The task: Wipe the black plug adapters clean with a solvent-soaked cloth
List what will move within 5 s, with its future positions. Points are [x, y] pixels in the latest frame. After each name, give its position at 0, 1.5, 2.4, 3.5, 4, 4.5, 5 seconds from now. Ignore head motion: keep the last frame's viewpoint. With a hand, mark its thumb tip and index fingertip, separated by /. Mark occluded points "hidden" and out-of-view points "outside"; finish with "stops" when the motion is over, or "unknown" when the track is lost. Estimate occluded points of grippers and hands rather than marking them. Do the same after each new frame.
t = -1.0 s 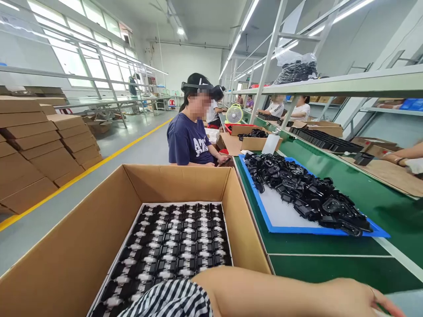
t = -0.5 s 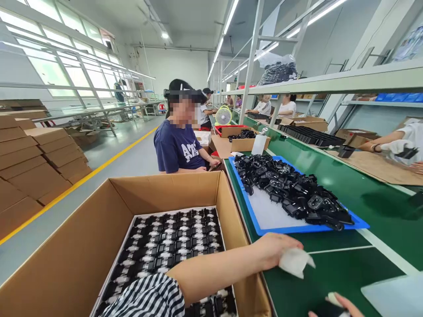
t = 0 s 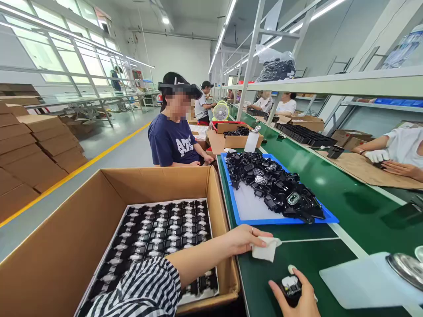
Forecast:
white wiping cloth: [266, 249] [310, 286] [309, 315] outside stops
black plug adapter body: [291, 289] [290, 286] [291, 284] [295, 287] [287, 281] stops
black two-pin adapter cap: hidden hidden hidden hidden hidden [303, 246] [313, 278]
left hand: [272, 247]/[275, 239] [300, 313]/[292, 279] [292, 309]/[298, 284] [278, 286]/[293, 266] [273, 211]/[275, 201] [295, 241]/[298, 239] [284, 277]/[292, 258]
right hand: [275, 274]/[291, 263] [302, 284]/[289, 275] outside [288, 281]/[295, 274] [287, 282]/[294, 264] [343, 289]/[321, 278] [309, 277]/[305, 268]

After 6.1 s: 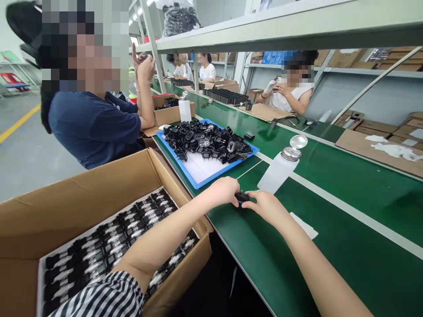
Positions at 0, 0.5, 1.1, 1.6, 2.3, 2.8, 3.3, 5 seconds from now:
black plug adapter body: [242, 199] [240, 200] [244, 204] [242, 207] [254, 213] outside outside hidden
black two-pin adapter cap: [242, 195] [240, 194] [245, 188] [246, 194] [260, 198] outside outside hidden
left hand: [237, 204]/[235, 197] [238, 208]/[238, 197] [246, 213]/[245, 203] [245, 218]/[246, 209] [251, 226]/[255, 215] [253, 242]/[255, 234] [253, 238]/[254, 237] [230, 211]/[237, 201]
right hand: [242, 201]/[242, 198] [249, 201]/[248, 192] [282, 213]/[276, 207] [262, 209]/[252, 202] [268, 223]/[268, 203] outside outside [254, 201]/[260, 186]

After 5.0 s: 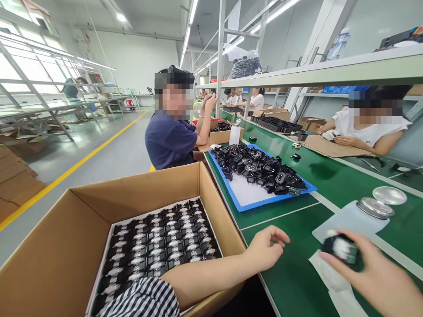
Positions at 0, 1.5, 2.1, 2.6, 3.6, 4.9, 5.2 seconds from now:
white wiping cloth: [325, 267] [289, 239] [284, 239] [291, 242] [329, 279] stops
black plug adapter body: [343, 250] [283, 237] [280, 239] [287, 243] [288, 249] [292, 245] [296, 249]
left hand: [277, 251]/[287, 242] [292, 260]/[293, 237] [291, 259]/[291, 239] [299, 264]/[291, 240] [254, 183]/[258, 181] [291, 251]/[289, 239] [294, 256]/[289, 240]
right hand: [312, 251]/[321, 236] [289, 236]/[290, 238] [288, 231]/[290, 232] [293, 233]/[296, 238] [335, 248]/[327, 239] [299, 252]/[291, 239] [300, 253]/[289, 238]

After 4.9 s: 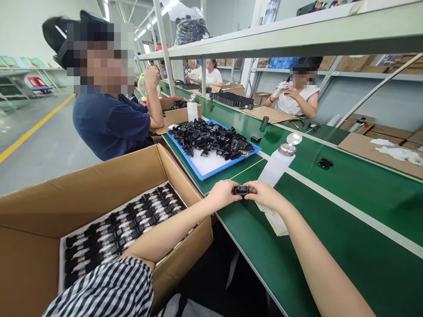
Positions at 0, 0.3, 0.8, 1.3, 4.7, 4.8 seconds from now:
black plug adapter body: [241, 193] [243, 194] [244, 192] [240, 187] [259, 199] [264, 199]
black two-pin adapter cap: [242, 188] [244, 190] [244, 188] [241, 183] [258, 184] [265, 184]
left hand: [240, 197]/[239, 189] [242, 199]/[239, 190] [241, 197]/[237, 190] [237, 192]/[235, 186] [259, 195]/[264, 188] [266, 202]/[271, 192]

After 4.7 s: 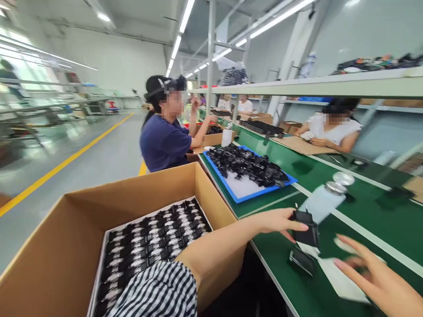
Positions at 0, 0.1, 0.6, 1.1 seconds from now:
black plug adapter body: [305, 232] [313, 234] [332, 259] [324, 260]
black two-pin adapter cap: [303, 217] [312, 218] [340, 238] [332, 237]
left hand: [306, 228]/[309, 222] [317, 238]/[320, 228] [340, 254]/[337, 227] [323, 239]/[334, 249]

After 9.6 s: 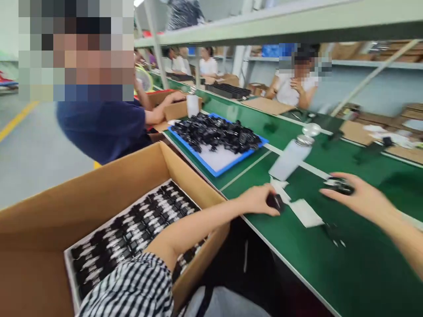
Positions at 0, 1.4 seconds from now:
black plug adapter body: [274, 202] [264, 189]
black plug adapter body: [340, 186] [283, 213]
left hand: [281, 216]/[279, 196] [266, 177]/[273, 184]
right hand: [311, 183]/[318, 173] [322, 204]/[330, 198]

